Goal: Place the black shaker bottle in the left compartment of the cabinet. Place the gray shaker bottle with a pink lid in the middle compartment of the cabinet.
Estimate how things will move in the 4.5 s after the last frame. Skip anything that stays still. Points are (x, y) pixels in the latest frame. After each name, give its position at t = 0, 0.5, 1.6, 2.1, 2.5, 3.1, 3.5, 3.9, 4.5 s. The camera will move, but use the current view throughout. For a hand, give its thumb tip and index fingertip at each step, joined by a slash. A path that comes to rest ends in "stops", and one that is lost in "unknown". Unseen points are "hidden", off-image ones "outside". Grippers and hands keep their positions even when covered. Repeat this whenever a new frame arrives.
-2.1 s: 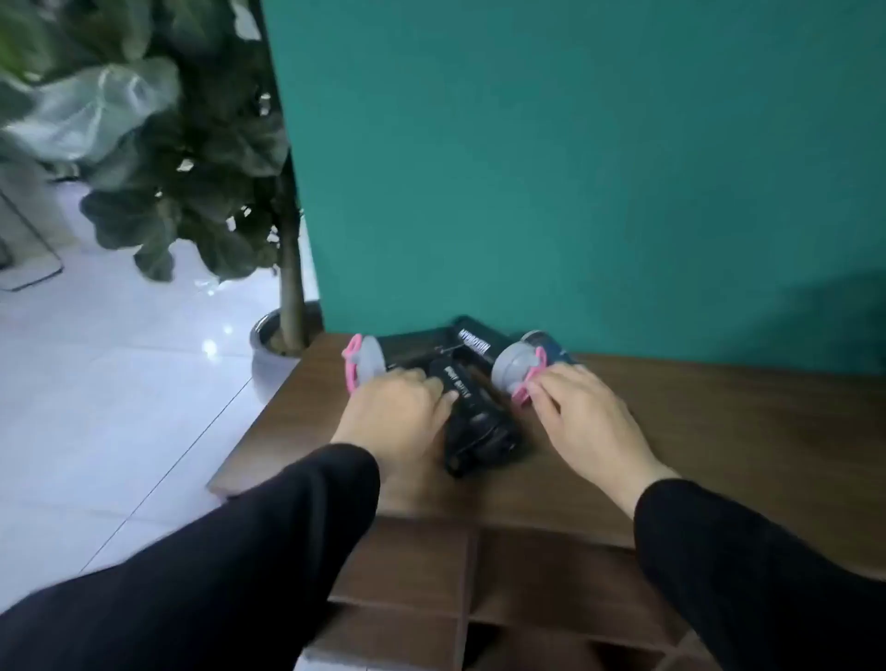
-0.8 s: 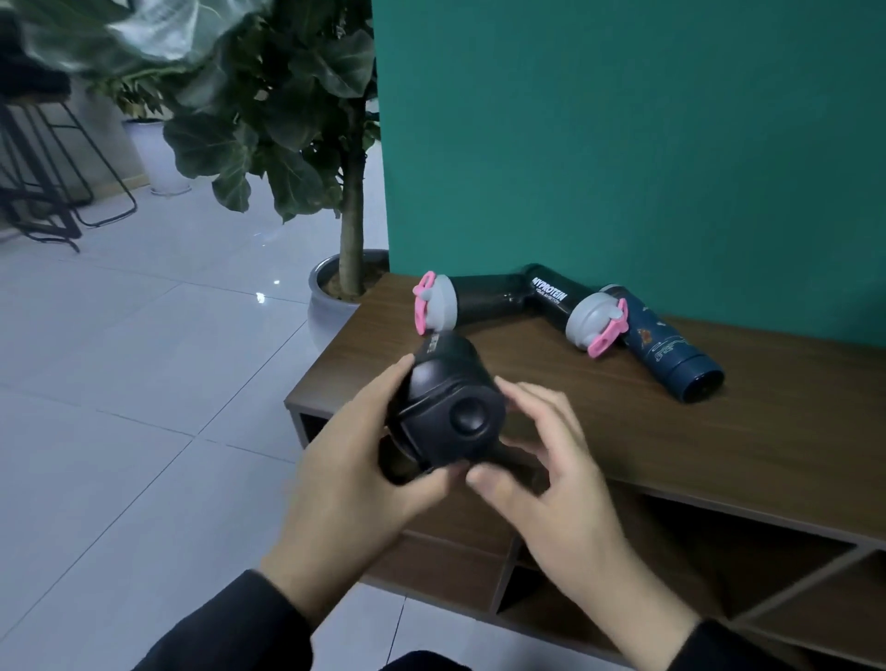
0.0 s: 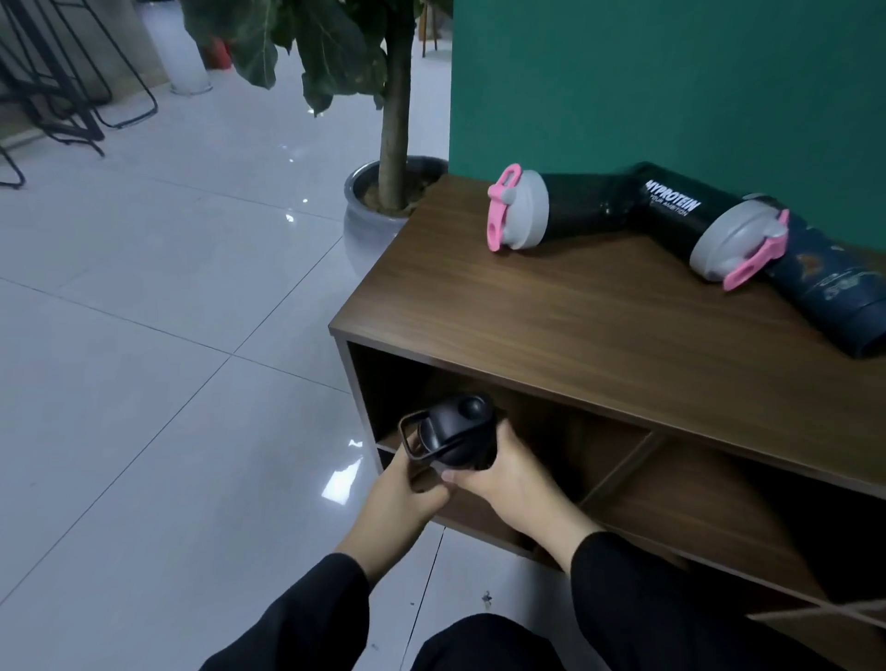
black shaker bottle with black lid: (457, 436) (449, 405) (453, 411) stops
gray shaker bottle with pink lid: (559, 206) (559, 206) (559, 206) (563, 199) (523, 218) (574, 424) (525, 482) (507, 468) (538, 434)
left hand: (445, 489)/(451, 438) (443, 445)/(439, 392) (544, 247)/(487, 198) (560, 221)/(500, 168) (523, 234)/(460, 173) (649, 567)/(690, 249) (546, 563)/(515, 413) (529, 517)/(526, 468) (563, 460)/(530, 403)
right hand: (441, 475)/(466, 422) (435, 432)/(460, 393) (611, 332)/(601, 308) (607, 325)/(597, 302) (612, 324)/(609, 295) (556, 544)/(619, 422) (505, 548)/(543, 474) (512, 540)/(531, 483) (544, 502)/(551, 448)

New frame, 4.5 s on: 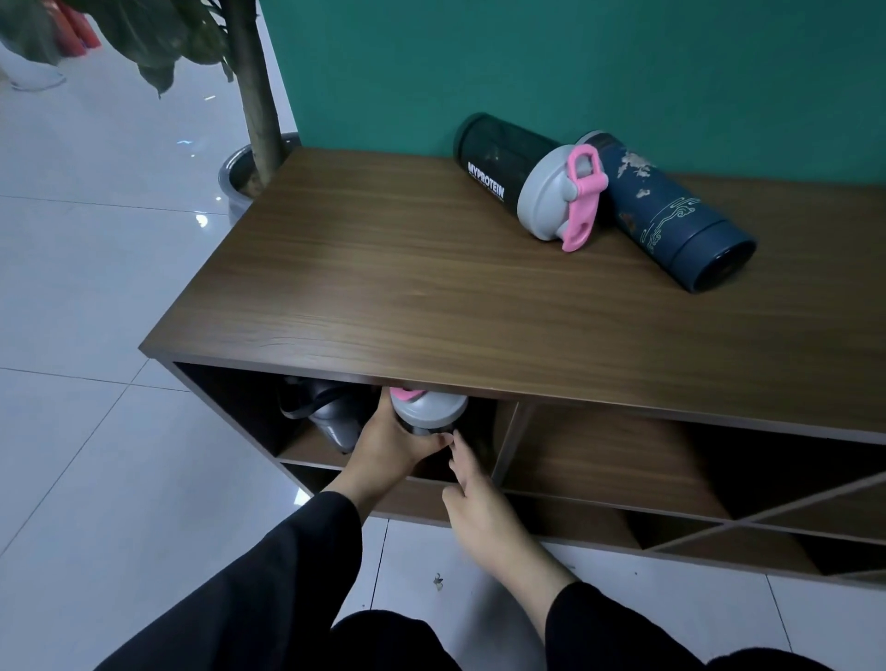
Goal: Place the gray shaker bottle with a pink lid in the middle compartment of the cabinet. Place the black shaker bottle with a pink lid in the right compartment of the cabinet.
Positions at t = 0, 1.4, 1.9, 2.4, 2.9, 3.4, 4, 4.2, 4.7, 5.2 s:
black MYPROTEIN shaker with pink lid: (529, 178) (534, 171) (514, 166) (530, 270) (647, 587) (646, 541) (615, 462) (605, 453) (582, 442) (581, 441)
left hand: (456, 441)/(422, 386) (459, 473)/(471, 481) (458, 461)/(468, 472) (435, 448)/(461, 468) (485, 490)/(514, 486) (551, 525)/(557, 535) (579, 515)/(597, 470) (572, 498)/(602, 471) (569, 483)/(570, 446) (546, 498)/(571, 493)
right hand: (448, 486)/(453, 428) (526, 198)/(597, 191) (506, 172)/(582, 166) (543, 339)/(638, 200) outside/(741, 522) (633, 580)/(701, 498) (570, 476)/(638, 434) (560, 460)/(627, 423) (551, 465)/(612, 407) (583, 516)/(623, 556)

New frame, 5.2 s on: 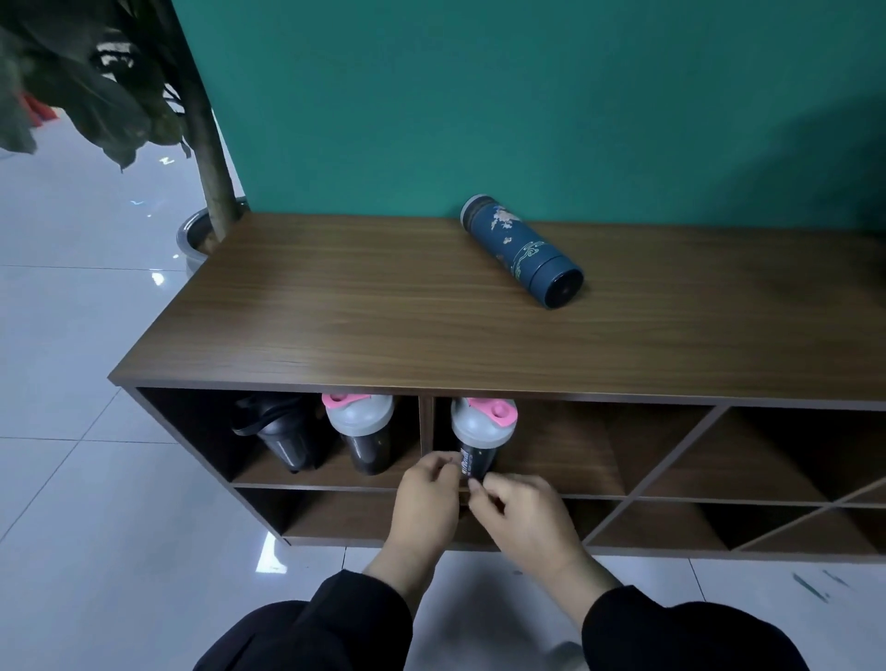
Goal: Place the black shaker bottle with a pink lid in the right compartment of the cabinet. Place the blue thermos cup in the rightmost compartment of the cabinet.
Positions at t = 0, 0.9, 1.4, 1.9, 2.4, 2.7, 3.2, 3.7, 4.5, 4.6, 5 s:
blue patterned thermos: (522, 250) (525, 249) (495, 508) (584, 508) (593, 447) (591, 440) (583, 440) (577, 441) (587, 439) stops
left hand: (451, 475)/(470, 469) (448, 448)/(466, 473) (365, 446)/(414, 450) (468, 506)/(477, 519) (488, 514)/(494, 526) (507, 499)/(515, 507) (541, 479)/(538, 465) (565, 491)/(554, 442) (588, 477)/(568, 424) (585, 478)/(571, 426) (569, 481)/(559, 457)
right hand: (475, 482)/(504, 508) (536, 280)/(578, 249) (540, 568)/(570, 459) (546, 532)/(584, 488) (567, 451)/(600, 421) (570, 433)/(604, 411) (561, 447)/(599, 416) (589, 456)/(589, 419) (614, 449)/(598, 421) (614, 450)/(599, 422) (599, 475)/(590, 489)

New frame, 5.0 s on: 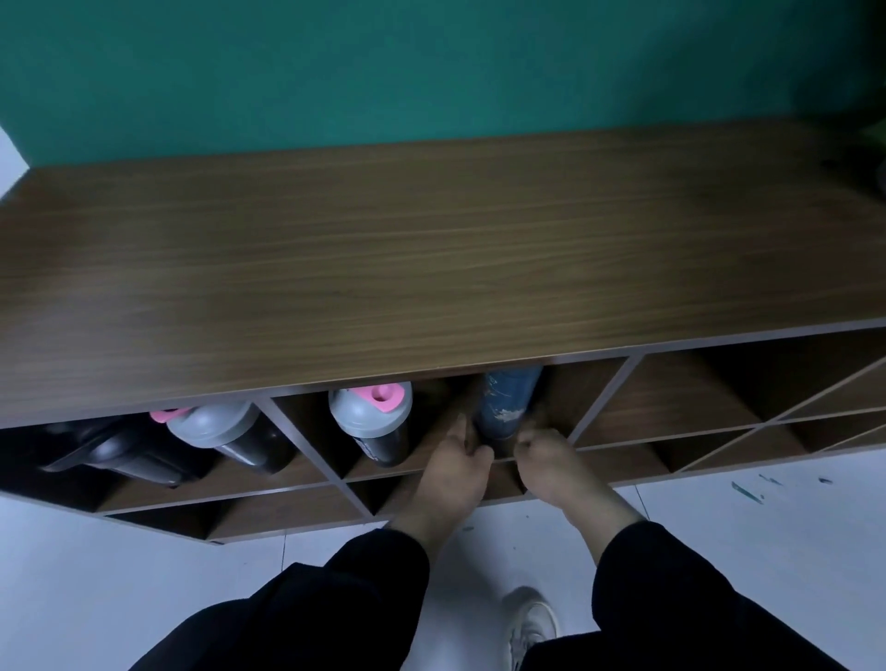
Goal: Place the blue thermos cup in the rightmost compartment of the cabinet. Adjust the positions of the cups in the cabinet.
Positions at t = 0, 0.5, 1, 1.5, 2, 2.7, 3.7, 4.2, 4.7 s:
black MYPROTEIN shaker with pink lid: (374, 419) (373, 419) (390, 414) stops
left hand: (484, 455)/(477, 425) (386, 464)/(357, 427) (380, 447)/(371, 409) (338, 466)/(366, 454) (185, 464)/(199, 440) (206, 456)/(227, 429) (79, 477)/(104, 435) (81, 501)/(97, 449) (100, 495)/(113, 440)
right hand: (520, 440)/(511, 457) (414, 438)/(411, 400) (422, 448)/(424, 412) (399, 482)/(392, 504) (246, 507)/(273, 444) (262, 476)/(278, 434) (164, 493)/(189, 443) (156, 479)/(174, 439) (165, 482)/(186, 445)

